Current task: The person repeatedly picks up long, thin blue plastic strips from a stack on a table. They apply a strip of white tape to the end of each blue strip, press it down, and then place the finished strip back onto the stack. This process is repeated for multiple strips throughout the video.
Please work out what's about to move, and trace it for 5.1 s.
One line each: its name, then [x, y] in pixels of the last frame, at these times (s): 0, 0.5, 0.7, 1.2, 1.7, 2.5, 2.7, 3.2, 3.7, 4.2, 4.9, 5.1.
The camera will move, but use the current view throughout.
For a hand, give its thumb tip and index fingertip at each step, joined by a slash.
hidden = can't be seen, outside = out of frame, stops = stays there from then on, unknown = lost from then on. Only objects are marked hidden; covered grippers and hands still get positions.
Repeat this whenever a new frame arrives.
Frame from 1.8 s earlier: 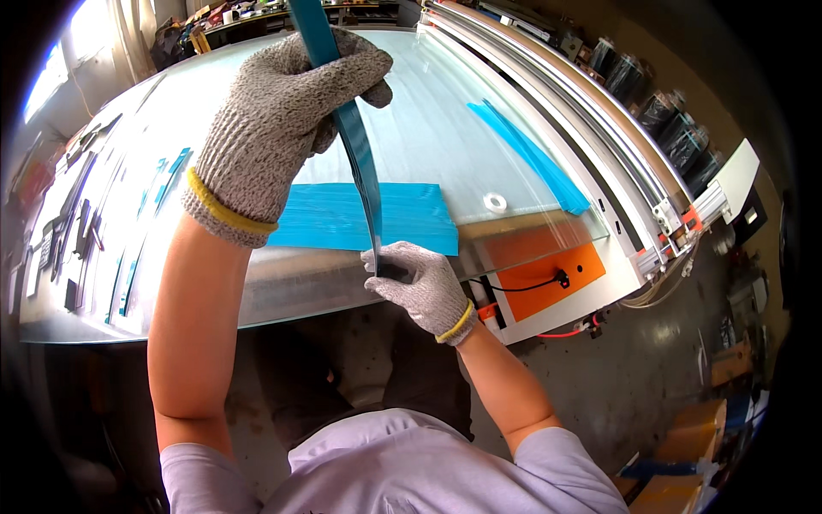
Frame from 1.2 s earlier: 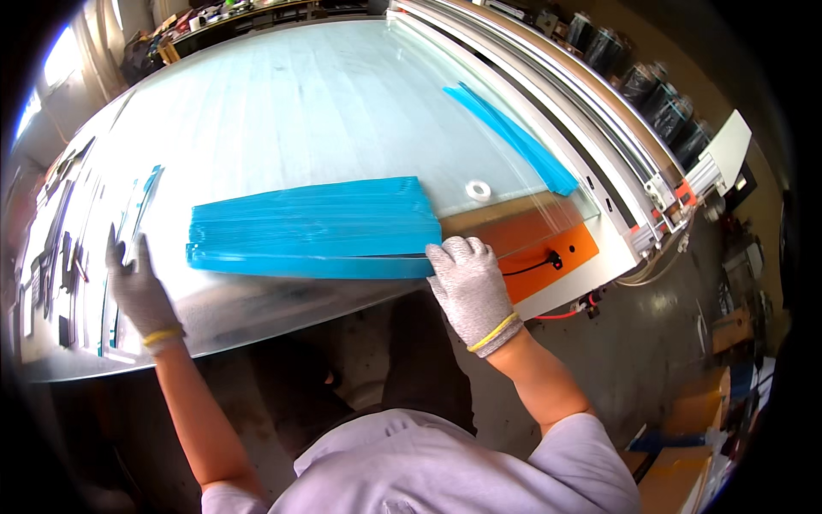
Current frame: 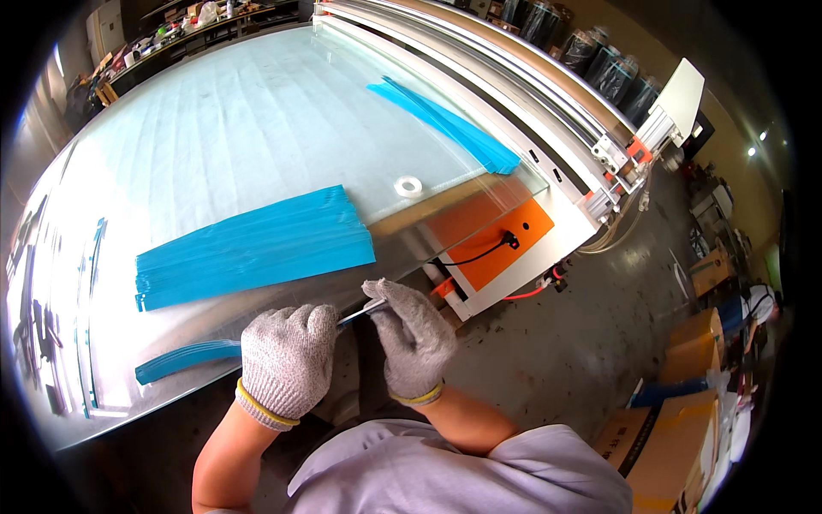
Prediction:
bundle of blue plastic strips: [254, 346] [255, 345] [254, 346] [253, 343] [252, 348] [230, 325] [233, 321] [238, 336] [236, 345] [200, 342] [186, 338] [186, 338]
small white tape roll: [408, 186] [408, 186] [408, 186] [408, 186] [408, 186] [380, 263] [367, 279] [361, 303] [372, 323] [323, 374] [295, 350] [293, 346]
left hand: [328, 333]/[326, 323] [333, 336]/[327, 319] [332, 337]/[326, 319] [331, 333]/[326, 321] [332, 340]/[324, 335] [301, 292]/[294, 302] [313, 279]/[305, 292] [334, 293]/[330, 301] [343, 324]/[335, 321] [301, 327]/[301, 324] [278, 326]/[273, 320] [275, 323]/[269, 319]
right hand: [370, 313]/[377, 285] [376, 330]/[395, 283] [374, 332]/[394, 283] unknown

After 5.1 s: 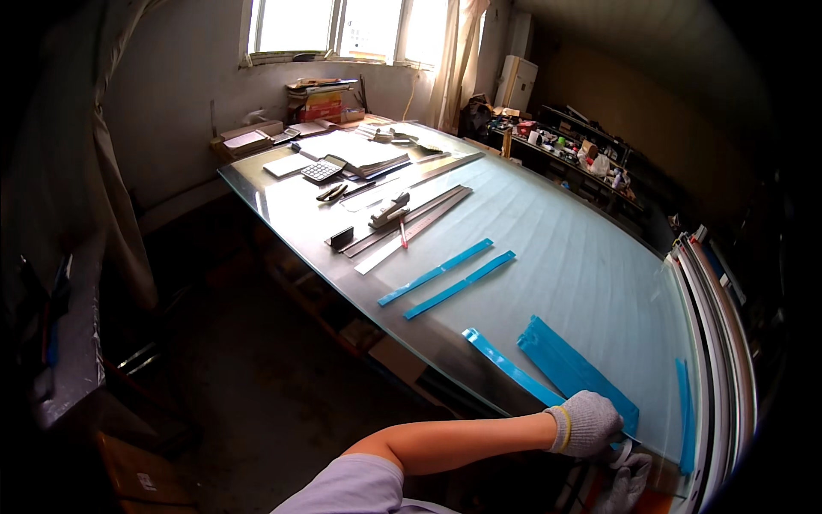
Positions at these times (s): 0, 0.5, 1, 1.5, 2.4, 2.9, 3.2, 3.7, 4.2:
bundle of blue plastic strips: [542, 393] [539, 391] [543, 397] [546, 408] [589, 414] [583, 436] [579, 446] [585, 454] [586, 438]
small white tape roll: [622, 454] [634, 452] hidden hidden [653, 456] [646, 480] [648, 490] [654, 500] [661, 471]
left hand: [609, 440]/[596, 435] [609, 445]/[606, 431] [615, 445]/[607, 438] [614, 447]/[605, 435] [609, 456]/[607, 450] [568, 434]/[571, 430] [562, 435]/[571, 431] [559, 433]/[575, 426] [570, 437]/[568, 432]
right hand: [622, 470]/[622, 465] [626, 454]/[631, 451] [633, 449]/[632, 445] [610, 457]/[617, 445] [628, 464]/[650, 451] [620, 484]/[636, 478] [619, 498]/[639, 492] [630, 509]/[651, 503] [651, 478]/[656, 472]

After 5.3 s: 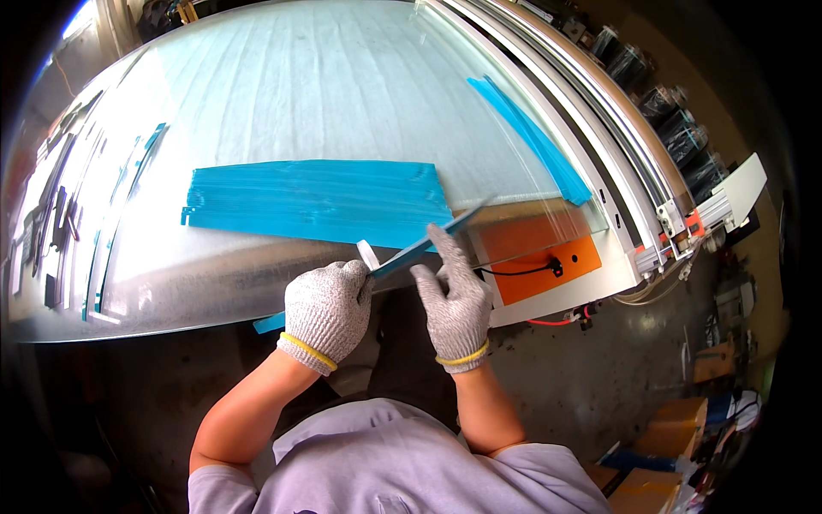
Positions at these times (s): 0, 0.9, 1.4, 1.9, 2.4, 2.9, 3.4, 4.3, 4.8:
bundle of blue plastic strips: [372, 275] [375, 263] [389, 277] [396, 279] [404, 277] [403, 281] [407, 264] [122, 221] [129, 224]
small white tape roll: [369, 256] [383, 284] [392, 262] [397, 262] [417, 291] [427, 294] [462, 251] [503, 198] [510, 199]
left hand: [369, 280]/[360, 279] [363, 271]/[362, 284] [382, 283]/[375, 284] [395, 292]/[384, 289] [391, 286]/[382, 295] [391, 292]/[389, 291] [396, 275]/[389, 286] [100, 232]/[92, 231] [349, 283]/[357, 242]
right hand: [415, 269]/[435, 222] [385, 283]/[390, 278] [402, 286]/[408, 282] [407, 260]/[399, 237] [437, 288]/[426, 282] [398, 293]/[404, 286] [412, 283]/[411, 279] [500, 208]/[512, 179] [415, 248]/[424, 206]

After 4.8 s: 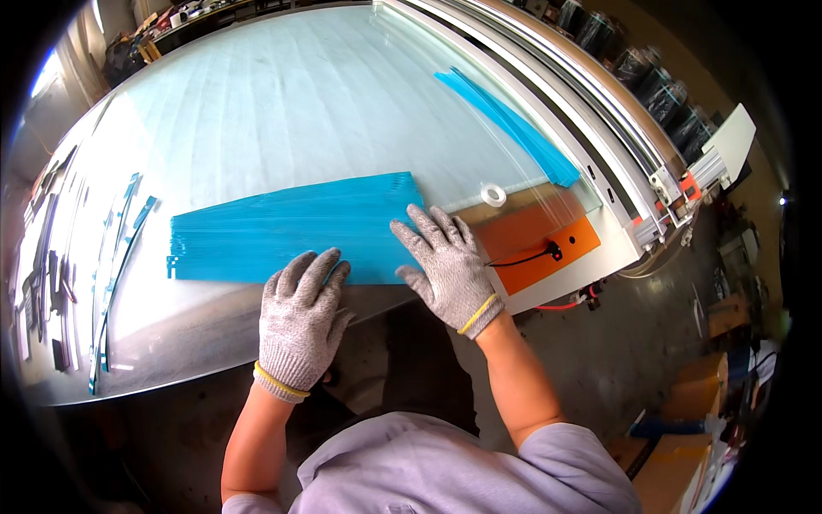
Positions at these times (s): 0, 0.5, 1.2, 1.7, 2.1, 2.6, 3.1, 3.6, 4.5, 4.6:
bundle of blue plastic strips: [289, 269] [316, 294] [319, 300] [322, 301] [321, 305] [323, 299] [323, 299] [323, 297] [314, 298] [312, 299]
left hand: [340, 312]/[340, 269] [345, 319]/[352, 295] [343, 323]/[343, 281] [342, 320]/[347, 297] [340, 322]/[347, 303] [330, 319]/[342, 282] [329, 320]/[345, 286] [329, 318]/[345, 285] [335, 307]/[337, 294] [335, 306]/[338, 292]
right hand: [401, 264]/[403, 219] [441, 291]/[439, 308] [432, 298]/[439, 303] [428, 319]/[434, 328] [440, 305]/[439, 316] [435, 302]/[436, 311] [440, 299]/[438, 304] [438, 309]/[443, 302] [462, 284]/[455, 250] [459, 284]/[450, 250]

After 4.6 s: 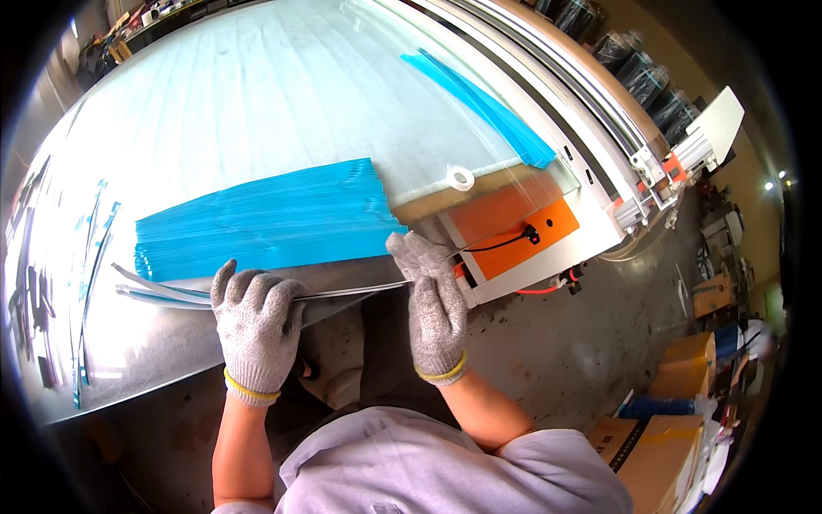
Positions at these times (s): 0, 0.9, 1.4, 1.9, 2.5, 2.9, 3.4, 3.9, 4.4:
bundle of blue plastic strips: [267, 298] [245, 316] [161, 201] [270, 119] [218, 53] [228, 49] [217, 89] [199, 119] [255, 319]
left hand: [294, 304]/[295, 289] [298, 360]/[300, 349] [103, 167]/[137, 132] [266, 29]/[281, 30] unknown
right hand: [421, 275]/[410, 239] [346, 332]/[340, 298] [311, 315]/[298, 281] [325, 294]/[315, 267] [321, 295]/[310, 266] [315, 299]/[314, 266] [320, 293]/[317, 264] [332, 295]/[329, 265] [389, 317]/[376, 284]

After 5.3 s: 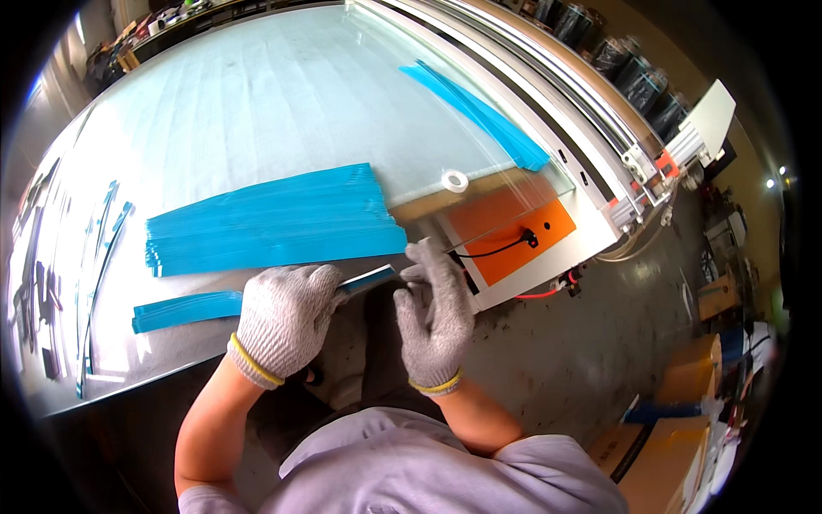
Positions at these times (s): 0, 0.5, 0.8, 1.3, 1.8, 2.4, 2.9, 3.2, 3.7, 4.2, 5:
bundle of blue plastic strips: [259, 301] [265, 306] [268, 306] [275, 309] [287, 316] [276, 311] [275, 313] [273, 313] [267, 318] [214, 315] [192, 168]
left hand: [337, 294]/[327, 289] [338, 307]/[339, 295] [346, 309]/[341, 299] [350, 309]/[349, 299] [370, 322]/[365, 307] [363, 310]/[352, 305] [365, 310]/[356, 302] [362, 310]/[351, 304] [336, 309]/[329, 302] [144, 282]/[173, 270] [131, 125]/[167, 107]
right hand: [388, 295]/[418, 243] [382, 322]/[407, 267] [386, 325]/[412, 271] [411, 303]/[415, 282] [400, 289]/[424, 280] [426, 293]/[423, 257] [407, 299]/[423, 255] [407, 295]/[428, 252] [361, 307]/[360, 290] [341, 345]/[344, 320] [322, 300]/[330, 273]

